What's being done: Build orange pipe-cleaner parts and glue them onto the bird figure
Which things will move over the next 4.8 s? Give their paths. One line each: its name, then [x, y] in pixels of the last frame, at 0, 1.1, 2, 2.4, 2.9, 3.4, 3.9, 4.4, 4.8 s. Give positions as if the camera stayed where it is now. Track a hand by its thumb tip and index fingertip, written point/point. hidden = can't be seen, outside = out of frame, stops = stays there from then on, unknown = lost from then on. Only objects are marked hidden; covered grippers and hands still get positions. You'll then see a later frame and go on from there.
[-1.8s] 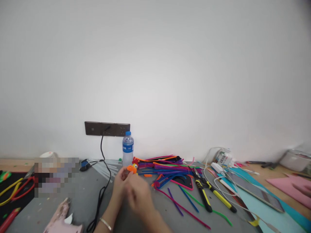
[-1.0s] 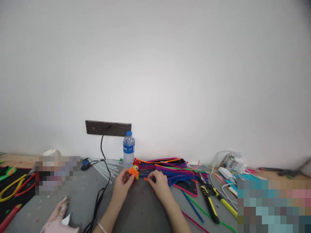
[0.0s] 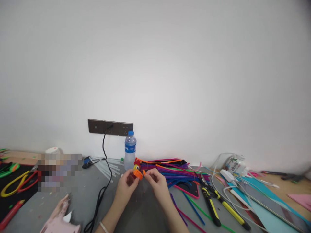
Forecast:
short orange pipe-cleaner piece: [144, 173] [144, 178] [143, 180] [143, 180] hidden hidden hidden hidden hidden
left hand: [139, 178]/[138, 174] [140, 179]/[140, 176] [142, 181]/[141, 182] [142, 181]/[140, 182] [141, 176]/[138, 176] [141, 177]/[139, 176] [141, 178]/[139, 176] [142, 178]/[139, 177] [142, 179]/[140, 179]
right hand: [145, 174]/[147, 178] [147, 175]/[146, 176] [146, 177]/[145, 180] [145, 177]/[145, 180] [152, 171]/[151, 173] [158, 168]/[159, 172] [161, 167]/[162, 176] [150, 173]/[150, 174] [147, 177]/[146, 180]

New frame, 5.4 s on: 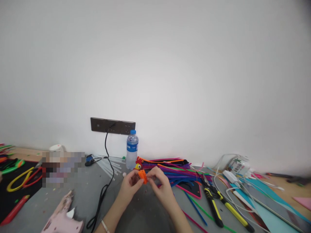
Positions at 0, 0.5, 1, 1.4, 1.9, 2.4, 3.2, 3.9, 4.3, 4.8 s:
folded orange pipe-cleaner bundle: [143, 175] [144, 177] [144, 177] [145, 177] [145, 178] [144, 178] [144, 179] [144, 178] [143, 177] [145, 183]
left hand: [145, 179]/[144, 178] [145, 179]/[145, 176] [144, 179]/[145, 177] [145, 179]/[146, 177] [145, 179]/[146, 177] [144, 180]/[146, 178] [143, 181]/[146, 179] [143, 181]/[145, 179] [142, 180]/[144, 178] [144, 185]/[144, 185]
right hand: [149, 177]/[148, 180] [150, 177]/[148, 180] [150, 177]/[147, 179] [151, 177]/[148, 178] [150, 177]/[148, 179] [150, 177]/[148, 180] [150, 177]/[148, 181] [150, 176]/[147, 181] [149, 178]/[146, 180] [173, 167]/[170, 165]

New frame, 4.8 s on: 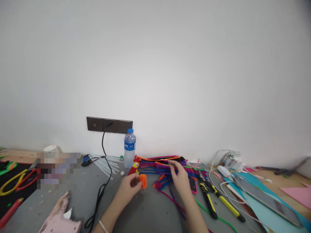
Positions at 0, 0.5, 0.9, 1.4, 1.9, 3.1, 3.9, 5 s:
folded orange pipe-cleaner bundle: [143, 181] [145, 183] [145, 183] [144, 178] [138, 171] [142, 175] [145, 179] [144, 181]
magenta pipe cleaner with coiled end: [174, 201] [172, 199] [173, 198] [171, 200] [154, 178] [191, 210] stops
left hand: [141, 183]/[142, 183] [144, 185]/[143, 187] [142, 185]/[144, 184] [140, 182]/[144, 181] [138, 172]/[139, 174] [145, 179]/[141, 181] [144, 183]/[141, 173] [140, 184]/[144, 179]
right hand: [170, 165]/[167, 162] [158, 185]/[160, 185] [156, 174]/[161, 180] [152, 172]/[152, 173] [150, 176]/[150, 176] [144, 178]/[143, 177] [149, 184]/[145, 180] [143, 186]/[144, 170]

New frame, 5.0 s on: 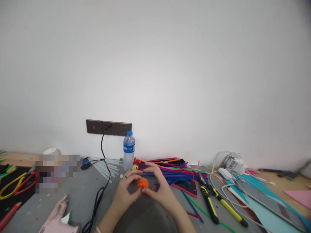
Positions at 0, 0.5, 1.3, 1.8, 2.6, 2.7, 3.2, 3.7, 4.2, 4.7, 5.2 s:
folded orange pipe-cleaner bundle: [143, 184] [145, 185] [141, 184] [141, 185] [147, 204] stops
long orange pipe cleaner: hidden hidden hidden hidden hidden hidden [156, 174] [180, 167] [190, 202] [150, 186] [143, 181]
left hand: [139, 187]/[143, 181] [142, 188]/[144, 182] [139, 188]/[142, 182] [140, 189]/[142, 184] [148, 210]/[150, 200] [148, 206]/[151, 198] [148, 193]/[150, 195] [142, 183]/[144, 180] [141, 183]/[144, 181] [141, 180]/[145, 177] [123, 167]/[127, 174]
right hand: [142, 189]/[143, 173] [141, 190]/[144, 183] [139, 189]/[143, 183] [140, 192]/[145, 180] [162, 169]/[159, 165] [161, 169]/[159, 166] [162, 173]/[160, 173] [180, 166]/[178, 165] [189, 165]/[193, 168] [169, 168]/[172, 170] [170, 163]/[165, 167]

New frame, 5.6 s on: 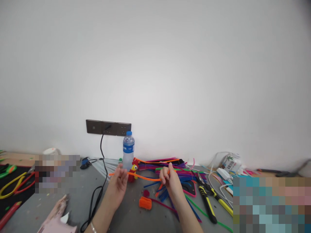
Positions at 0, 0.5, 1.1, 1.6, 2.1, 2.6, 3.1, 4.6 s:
long orange pipe cleaner: [142, 177] [146, 194] [144, 204] [146, 224] [140, 224] [144, 225] [149, 226] [146, 171]
left hand: [121, 169]/[121, 166] [129, 171]/[128, 167] [133, 174]/[135, 171] [138, 179]/[136, 183] [143, 188]/[144, 191] [145, 197]/[151, 197] [146, 203]/[148, 195] [135, 175]/[131, 181]
right hand: [170, 161]/[168, 179] [162, 164]/[155, 176] [153, 170]/[152, 186] [146, 179]/[146, 196] [139, 194]/[146, 212] [146, 201]/[148, 217] [144, 201]/[152, 223] [159, 170]/[158, 172]

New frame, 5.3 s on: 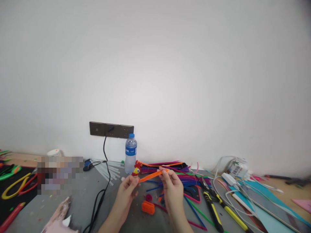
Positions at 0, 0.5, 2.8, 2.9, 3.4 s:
long orange pipe cleaner: [152, 175] [155, 178] [139, 172] stops
black and yellow pliers: [216, 204] [216, 204] [216, 179] [199, 176] [154, 199]
left hand: [138, 178]/[133, 186] [146, 184]/[139, 192] [138, 179]/[139, 183] stops
right hand: [163, 172]/[164, 176] [165, 168]/[166, 167] [221, 174]/[222, 167] [204, 169]/[200, 164] [152, 189]/[142, 180]

